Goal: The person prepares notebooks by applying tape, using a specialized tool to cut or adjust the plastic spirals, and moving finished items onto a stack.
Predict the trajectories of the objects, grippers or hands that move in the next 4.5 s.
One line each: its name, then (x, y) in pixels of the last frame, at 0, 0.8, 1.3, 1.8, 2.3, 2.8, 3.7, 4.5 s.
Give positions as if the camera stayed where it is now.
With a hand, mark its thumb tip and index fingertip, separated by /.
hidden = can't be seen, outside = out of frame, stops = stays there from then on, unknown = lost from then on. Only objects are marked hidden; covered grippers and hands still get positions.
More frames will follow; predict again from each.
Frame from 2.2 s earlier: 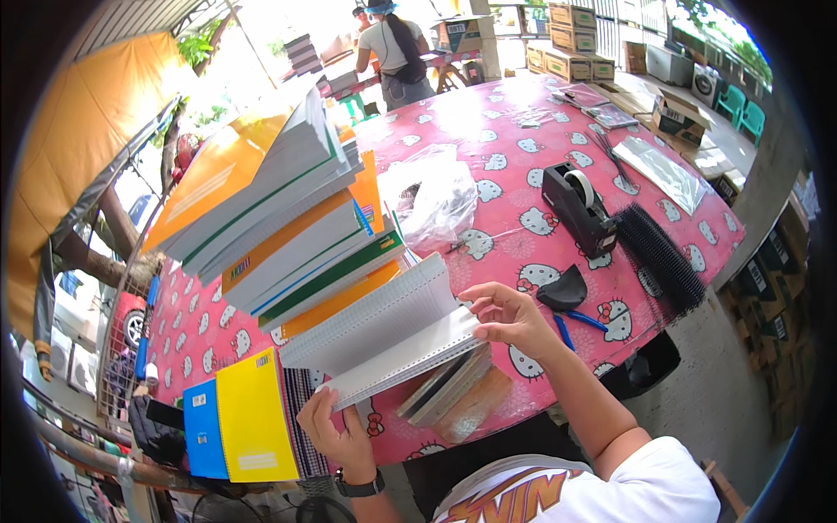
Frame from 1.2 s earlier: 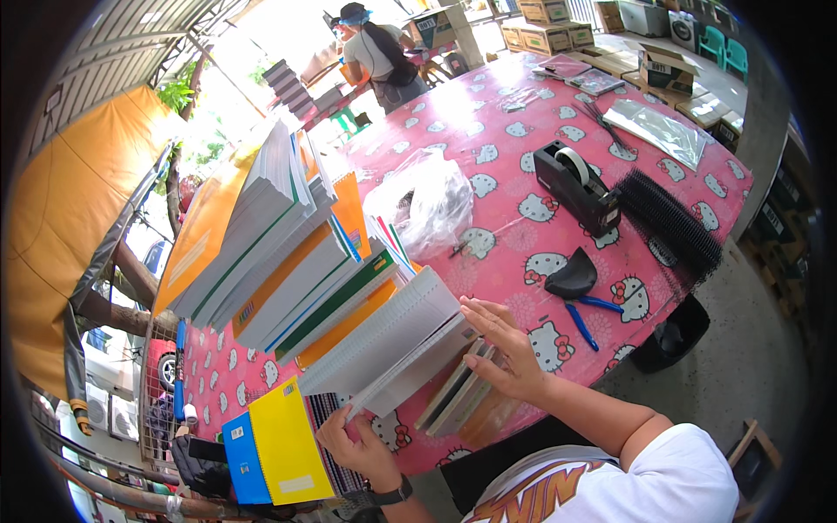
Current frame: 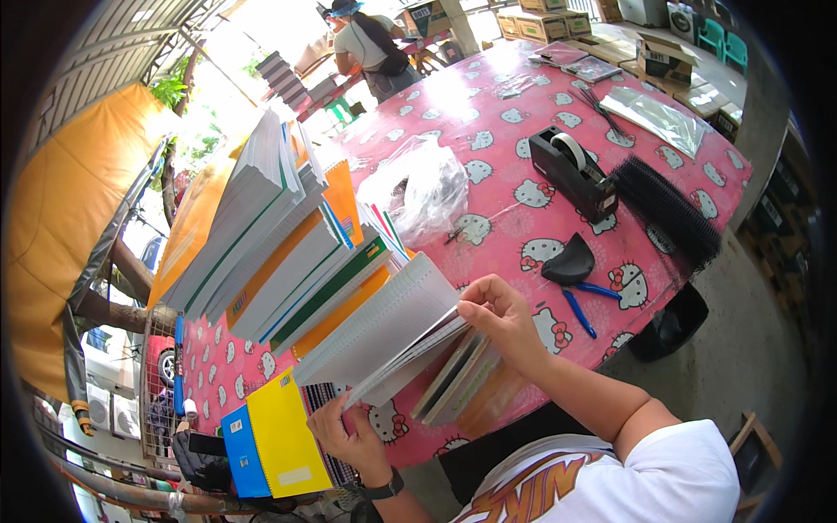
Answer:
white-covered notebook: (403, 353) (407, 350) (410, 353) (440, 361) (440, 356) (439, 354) (393, 367) (418, 349)
left hand: (352, 404)/(342, 398) (364, 419)/(359, 410) (381, 392)/(361, 377) (430, 344)/(427, 339) (427, 344)/(421, 339) (422, 343)/(418, 339) (334, 417)/(309, 406) (344, 446)/(295, 431)
right hand: (459, 312)/(461, 299) (463, 307)/(455, 291) (450, 328)/(450, 310) (453, 334)/(457, 321) (449, 339)/(450, 320) (450, 350)/(440, 317) (448, 329)/(452, 307) (499, 307)/(489, 293)

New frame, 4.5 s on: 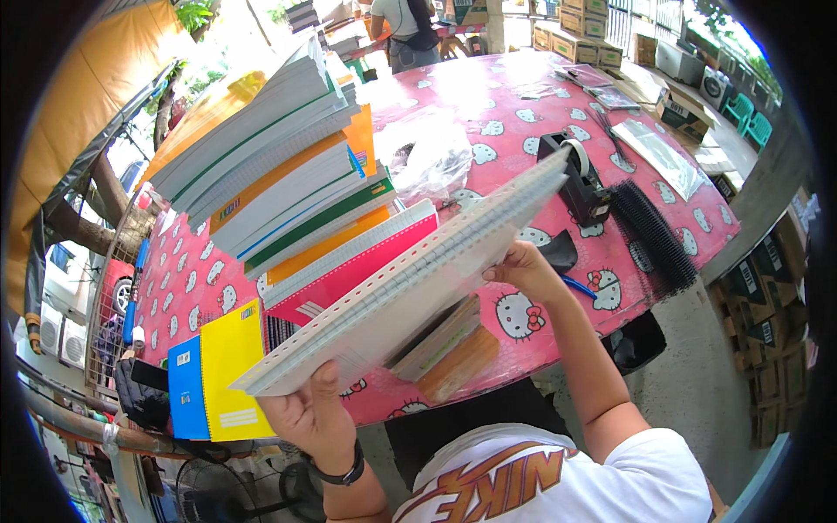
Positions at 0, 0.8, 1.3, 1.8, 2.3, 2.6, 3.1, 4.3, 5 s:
white-covered notebook: (405, 290) (378, 350) (374, 359) (393, 339) (368, 339) (379, 351) (372, 353) (359, 353) (392, 333)
black spiral coil: hidden hidden (625, 216) (600, 238) (549, 280) (505, 313) (507, 312) (504, 317) hidden
left hand: (316, 375)/(262, 352) (288, 369)/(267, 340) (252, 359)/(268, 354) (281, 351)/(261, 328) (502, 315)/(475, 313) (492, 318)/(472, 295) (481, 326)/(461, 289) (466, 338)/(459, 328) (392, 340)/(348, 313)
right hand: (483, 275)/(476, 260) (476, 366)/(461, 322) (613, 212)/(618, 210) (623, 207)/(630, 200) (583, 244)/(560, 221) (526, 320)/(503, 300) (514, 321)/(504, 303) (520, 335)/(485, 301) (528, 320)/(514, 285)

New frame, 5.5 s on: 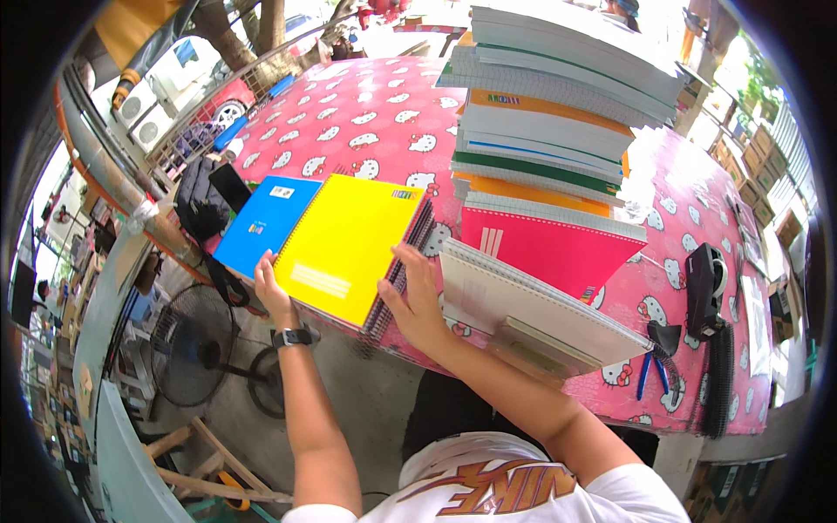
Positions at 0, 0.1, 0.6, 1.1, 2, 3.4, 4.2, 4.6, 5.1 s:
white-covered notebook: (536, 310) (536, 310) (536, 310) (536, 310) (536, 310) (492, 295) (484, 301) (490, 314) (471, 314)
black curved hand tool: (664, 336) (664, 336) (664, 336) (664, 336) (664, 336) (664, 336) (643, 310) (638, 309) (661, 355)
left hand: (262, 259)/(265, 251) (254, 267)/(263, 258) (252, 279)/(277, 266) (256, 277)/(275, 260) (328, 308)/(341, 298) (624, 347)/(631, 317) (619, 369)/(613, 349) (623, 366)/(618, 346) (582, 361)/(572, 347)
right hand: (374, 298)/(381, 268) (359, 282)/(376, 250) (350, 307)/(361, 273) (376, 302)/(405, 279) (417, 206)/(431, 202) (626, 357)/(645, 339) (628, 318)/(655, 307) (643, 323)/(625, 294) (670, 367)/(619, 349)

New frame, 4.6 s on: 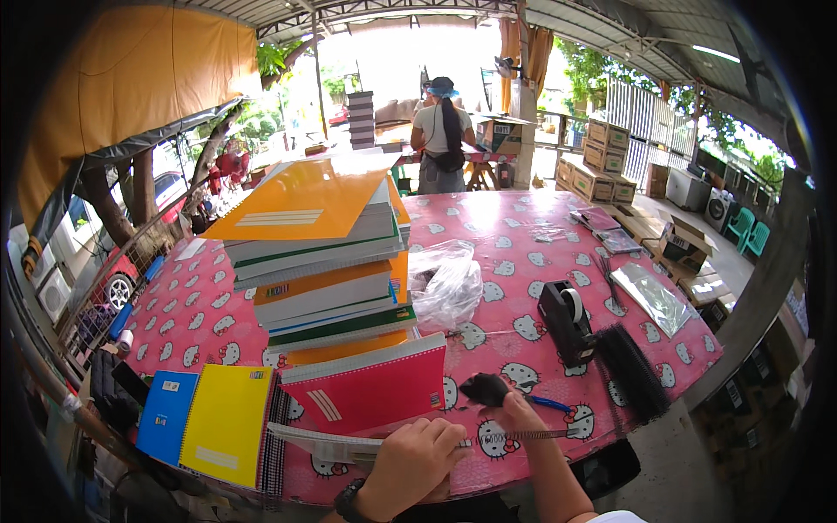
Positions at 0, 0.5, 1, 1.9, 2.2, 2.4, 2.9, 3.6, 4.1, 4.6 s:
white-covered notebook: (353, 448) (342, 453) (346, 450) (388, 449) (383, 452) (394, 449) (395, 444) (405, 439) (408, 430) (418, 431)
black spiral coil: (517, 437) (516, 445) (511, 445) (498, 439) (484, 438) (465, 445) (441, 437) (414, 446) (402, 440) (390, 441)
black curved hand tool: (485, 390) (502, 426) (493, 423) (443, 410) (444, 423) (426, 411) (398, 407) (371, 412) (358, 407) (347, 408)
left hand: (470, 450)/(455, 438) (433, 461)/(415, 455) (439, 457)/(413, 453) (414, 454)/(389, 445) (392, 454)/(371, 442) (391, 454)/(369, 431) (352, 440)/(302, 411) (333, 442)/(301, 420) (328, 436)/(297, 415) (317, 438)/(294, 416)
right hand: (496, 397)/(476, 379) (519, 430)/(471, 435) (524, 416)/(480, 423) (462, 425)/(439, 415) (466, 424)/(434, 423) (444, 417)/(415, 413) (422, 413)/(392, 412) (393, 412)/(365, 414) (378, 405)/(355, 407) (349, 409)/(344, 416)

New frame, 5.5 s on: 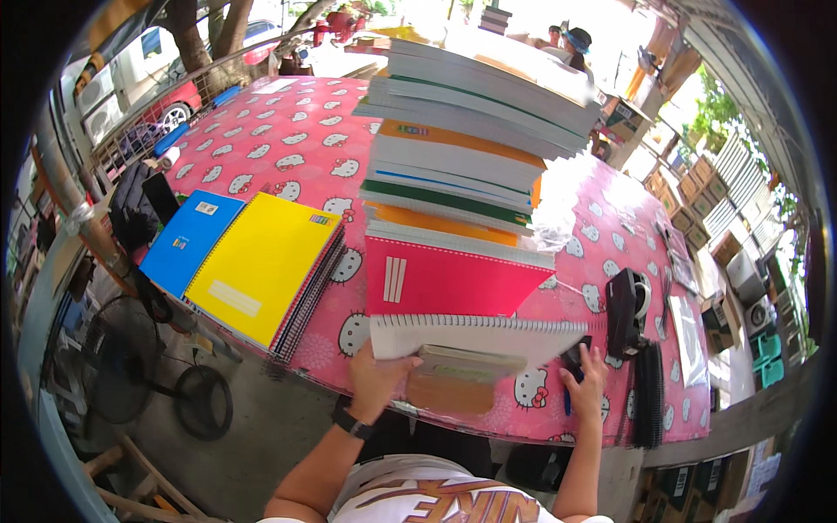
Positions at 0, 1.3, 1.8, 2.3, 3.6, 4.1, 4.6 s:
white-covered notebook: (471, 340) (490, 326) (486, 325) (484, 334) (243, 260) (266, 257) (266, 257)
pink-covered notebook: (451, 282) (451, 282) (451, 282) (451, 282) (451, 282) (451, 282) (468, 291)
black spiral coil: (477, 322) (505, 305) (501, 304) (498, 313) (293, 297) (319, 283) (319, 283)
blue-handled cutters: (568, 399) (426, 363) (417, 368) (569, 394) (566, 388) (595, 386) (595, 386)
left hand: (419, 362)/(407, 335) (415, 327)/(411, 312) (413, 331)/(407, 315) (402, 330)/(393, 317) (332, 254)/(338, 211) (330, 216)/(328, 181) (449, 278)/(469, 263)
right hand: (559, 376)/(584, 350) (415, 399)/(448, 355) (413, 404)/(433, 365) (570, 400)/(549, 364) (563, 405)/(573, 377) (543, 314)/(550, 295) (514, 293)/(515, 281)

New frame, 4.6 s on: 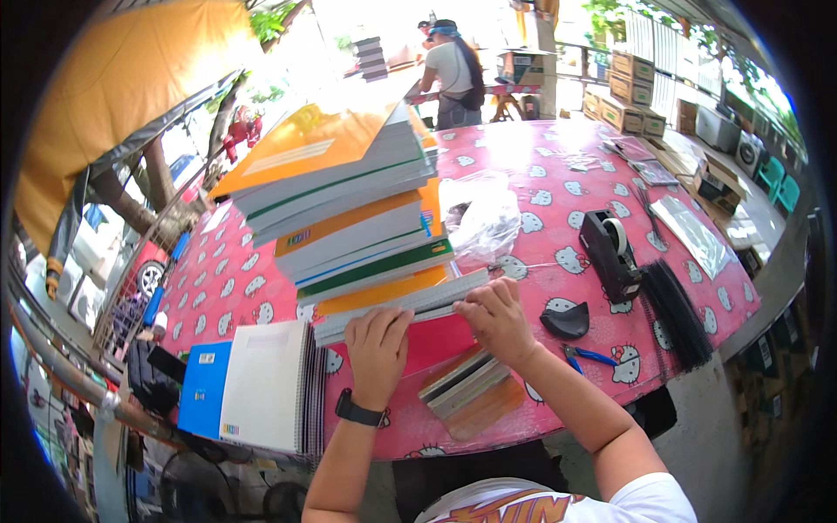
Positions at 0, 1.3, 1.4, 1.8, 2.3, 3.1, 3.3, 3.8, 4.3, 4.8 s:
pink-covered notebook: (429, 335) (435, 328) (435, 329) (434, 329) (433, 332) (462, 337) (463, 336) (432, 334) (464, 314) (478, 300)
left hand: (405, 333)/(412, 314) (400, 343)/(410, 337) (401, 345)/(410, 339) (401, 345)/(409, 341) (396, 347)/(407, 342) (437, 343)/(456, 320) (443, 343)/(458, 317) (364, 355)/(358, 345) (359, 362)/(344, 345) (413, 319)/(398, 302)
right hand: (470, 315)/(462, 306) (480, 302)/(485, 295) (480, 297)/(486, 290) (479, 299)/(485, 285) (481, 300)/(487, 289) (490, 306)/(493, 286) (486, 315)/(487, 281) (509, 327)/(509, 297) (521, 317)/(519, 304) (525, 334)/(517, 328)

